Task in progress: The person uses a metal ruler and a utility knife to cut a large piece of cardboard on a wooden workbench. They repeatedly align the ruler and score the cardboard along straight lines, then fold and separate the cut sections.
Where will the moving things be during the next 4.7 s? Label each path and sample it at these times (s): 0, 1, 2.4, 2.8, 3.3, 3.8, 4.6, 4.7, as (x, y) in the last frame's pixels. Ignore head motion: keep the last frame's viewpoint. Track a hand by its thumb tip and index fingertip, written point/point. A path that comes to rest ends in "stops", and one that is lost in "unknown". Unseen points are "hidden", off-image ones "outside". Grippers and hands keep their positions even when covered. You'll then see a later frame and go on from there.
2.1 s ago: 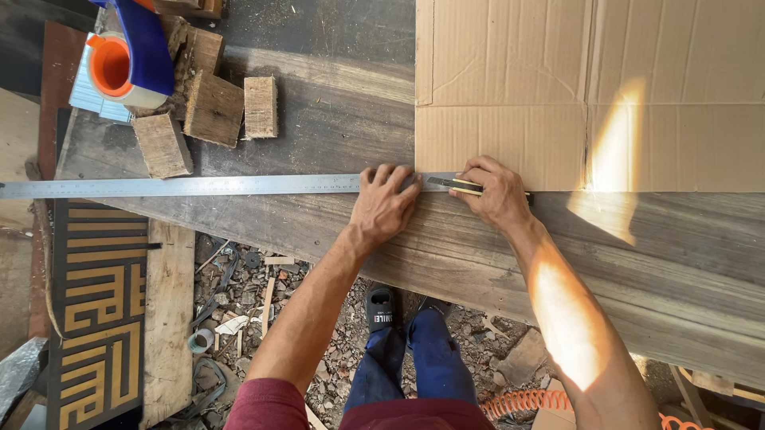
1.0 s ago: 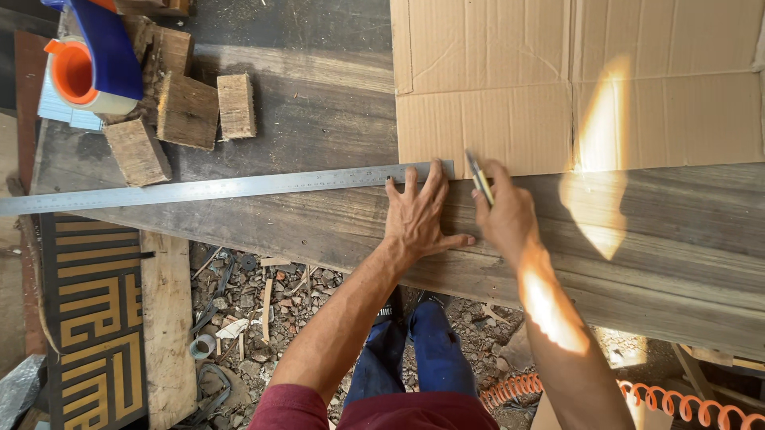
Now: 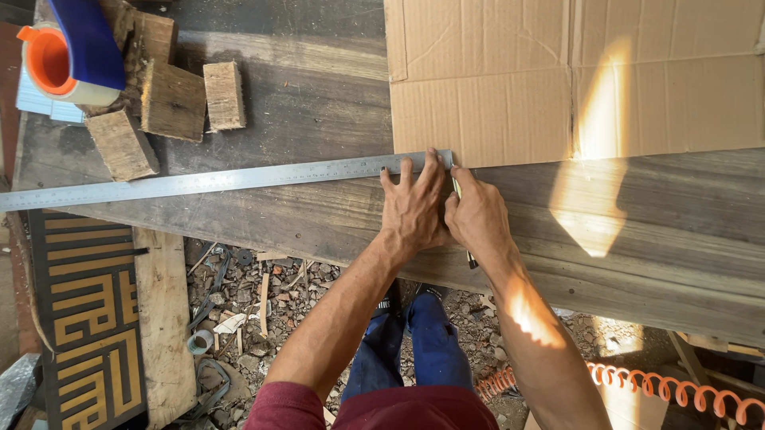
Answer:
long metal ruler: (227, 180) (228, 182) (218, 183) (219, 183) (222, 183) (244, 183) (283, 181) (285, 179)
yellow utility knife: (458, 191) (460, 211) (455, 188) (461, 202) (456, 157) (474, 149) (530, 148) (525, 150)
left hand: (441, 205)/(439, 161) (425, 212)/(440, 162) (435, 207)/(438, 162) (430, 211)/(440, 163) (410, 190)/(422, 172) (401, 175)/(401, 156) (426, 176)/(423, 161) (427, 175)/(421, 162)
right hand: (454, 195)/(451, 173) (458, 216)/(454, 194) (453, 192)/(449, 172) (458, 208)/(454, 184) (439, 164)/(449, 139) (463, 157)/(470, 137) (518, 164)/(533, 152) (513, 172)/(531, 155)

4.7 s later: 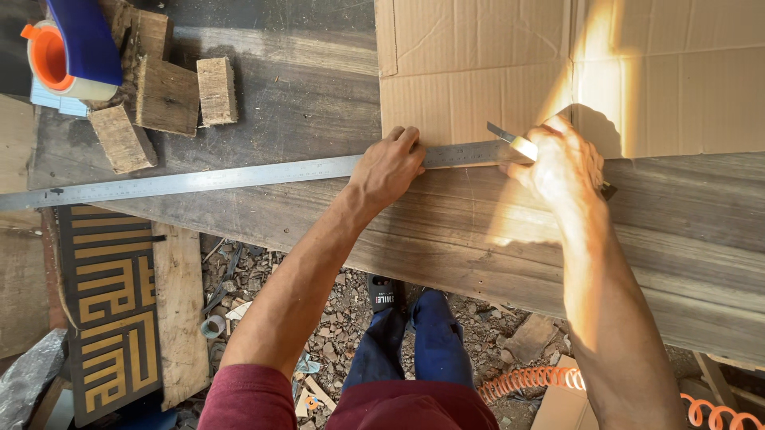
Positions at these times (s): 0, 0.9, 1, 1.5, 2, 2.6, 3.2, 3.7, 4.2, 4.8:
long metal ruler: (275, 173) (269, 174) (271, 173) (300, 167) (305, 170) (318, 170) (334, 166) (339, 165) (344, 163) (349, 164)
yellow utility knife: (522, 147) (505, 139) (508, 135) (517, 140) (529, 148) (505, 147) (498, 154) (499, 156) (505, 151) (499, 170)
right hand: (509, 170)/(529, 152) (488, 169)/(505, 134) (496, 164)/(508, 132) (510, 151)/(520, 157) (512, 167)/(524, 134) (488, 166)/(496, 143) (478, 166)/(487, 145) (479, 165)/(485, 144) (485, 164)/(495, 146) (488, 172)/(486, 147)

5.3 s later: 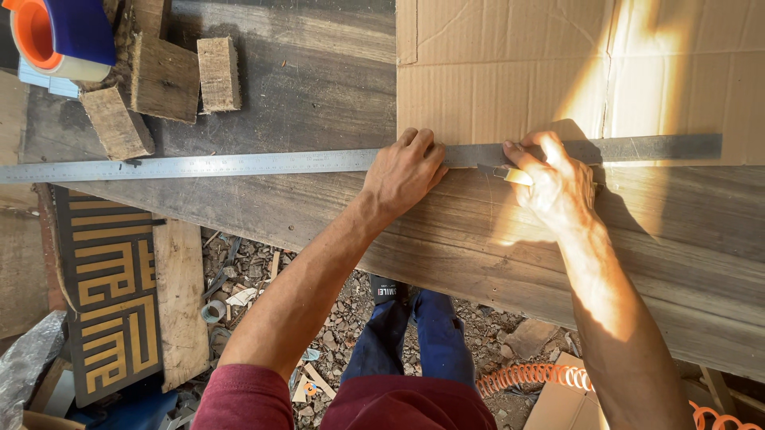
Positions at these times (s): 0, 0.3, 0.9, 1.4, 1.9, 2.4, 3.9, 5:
long metal ruler: (359, 160) (357, 160) (350, 160) (346, 160) (347, 161) (346, 160) (345, 158) (432, 154)
yellow utility knife: (516, 176) (518, 172) (516, 172) (518, 172) (517, 172) (522, 171) (523, 165) (682, 174)
left hand: (443, 166)/(437, 153) (441, 166)/(437, 151) (439, 168)/(436, 150) (428, 164)/(430, 153) (427, 168)/(432, 154) (428, 168)/(431, 154) (440, 175)/(448, 169) (507, 166)/(509, 166)
right hand: (515, 166)/(506, 151) (515, 161)/(509, 153) (519, 164)/(513, 157) (521, 171)/(513, 157) (519, 172)/(512, 157) (513, 168)/(510, 157) (510, 164)/(514, 153) (678, 170)/(675, 165)

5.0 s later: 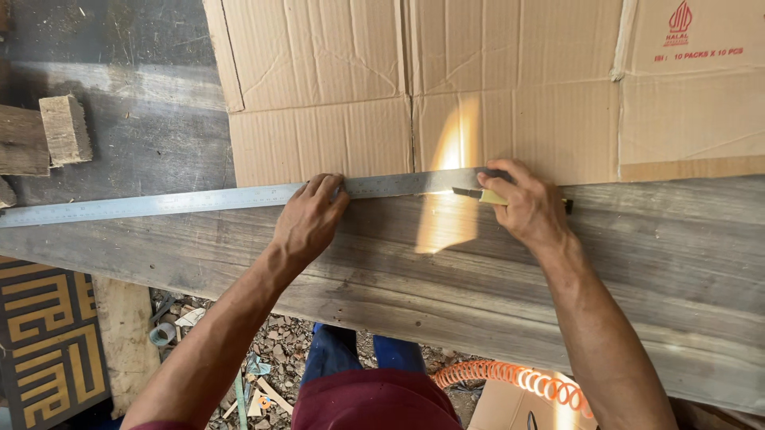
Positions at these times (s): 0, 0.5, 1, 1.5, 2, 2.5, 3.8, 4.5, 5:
long metal ruler: (257, 196) (251, 195) (238, 199) (217, 200) (215, 202) (240, 204) (180, 199) (188, 198) (193, 201)
yellow utility knife: (493, 197) (489, 200) (494, 197) (497, 194) (496, 193) (509, 183) (423, 195) (336, 196) (333, 207)
left hand: (336, 200)/(340, 199) (333, 196)/(347, 192) (435, 209)/(446, 190) (390, 200)/(377, 169) (216, 212)/(203, 191) (208, 209)/(200, 197) (283, 199)/(284, 194) (281, 203)/(278, 186) (282, 203)/(276, 194)
right hand: (490, 193)/(485, 189) (486, 189)/(481, 187) (492, 191)/(486, 184) (491, 187)/(485, 179) (483, 196)/(492, 182) (494, 186)/(508, 181) (418, 205)/(414, 180) (324, 197)/(320, 187) (322, 198)/(321, 195)

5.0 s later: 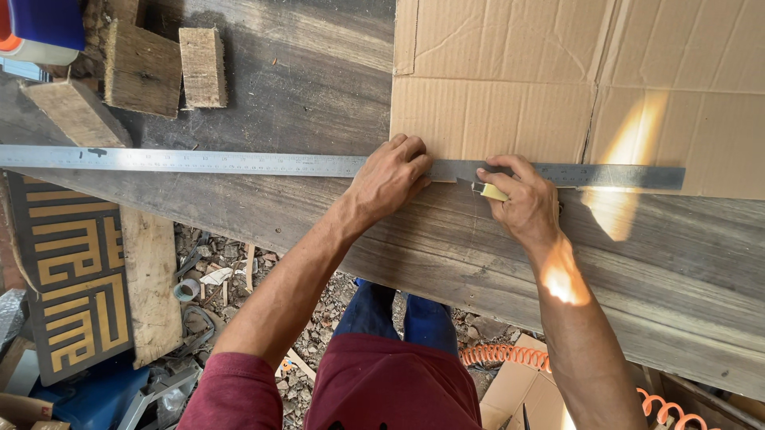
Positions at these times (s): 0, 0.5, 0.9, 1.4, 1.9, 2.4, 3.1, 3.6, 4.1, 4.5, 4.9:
long metal ruler: (335, 166) (336, 164) (338, 165) (337, 165) (336, 167) (346, 166) (441, 170) (474, 172) (483, 174) (490, 175) (462, 180)
yellow utility knife: (493, 191) (489, 193) (487, 193) (486, 195) (489, 192) (492, 185) (702, 203) (693, 195) (716, 195) (689, 208) (680, 208)
left hand: (426, 179)/(424, 169) (428, 178)/(423, 169) (426, 177)/(422, 168) (426, 179)/(422, 169) (428, 179)/(421, 169) (430, 183)/(424, 169) (638, 200)/(641, 189) (665, 197)/(653, 194) (662, 198)/(657, 194) (663, 197)/(679, 187) (654, 201)/(677, 187)
right hand: (480, 180)/(479, 177) (479, 180)/(478, 178) (478, 180)/(477, 180) (478, 181)/(477, 182) (481, 181)/(479, 179) (478, 180)/(481, 176) (677, 202)/(699, 175) (679, 196)/(680, 176) (692, 201)/(701, 169) (698, 223)/(687, 209) (675, 224)/(676, 208)

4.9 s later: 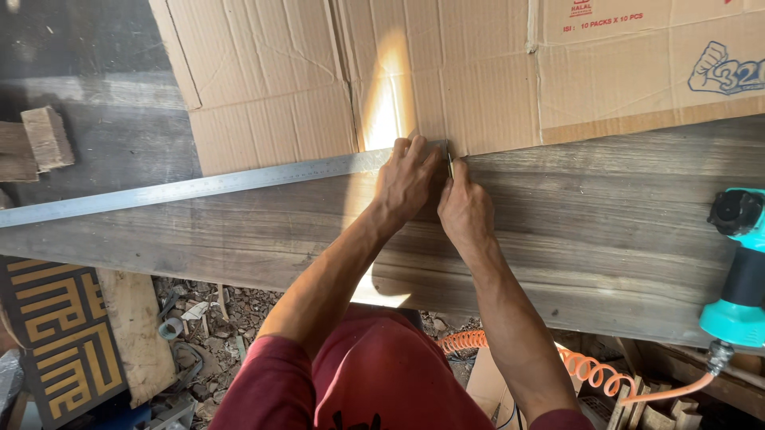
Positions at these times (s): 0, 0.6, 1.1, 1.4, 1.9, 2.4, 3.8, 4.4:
long metal ruler: (225, 183) (209, 194) (214, 196) (212, 196) (216, 193) (219, 192) (186, 196) (212, 189)
yellow utility knife: (451, 168) (450, 159) (449, 160) (448, 160) (449, 174) (450, 187) (453, 159) (515, 135)
left hand: (424, 167)/(435, 151) (434, 177)/(439, 160) (434, 179)/(434, 170) (435, 180)/(439, 159) (427, 177)/(439, 154) (427, 176)/(440, 151) (374, 179)/(360, 161) (414, 176)/(410, 145)
right hand: (450, 183)/(450, 169) (448, 184)/(450, 176) (447, 186)/(447, 175) (449, 184)/(450, 177) (451, 193)/(450, 187) (452, 202)/(453, 195) (434, 164)/(450, 142) (493, 144)/(496, 144)

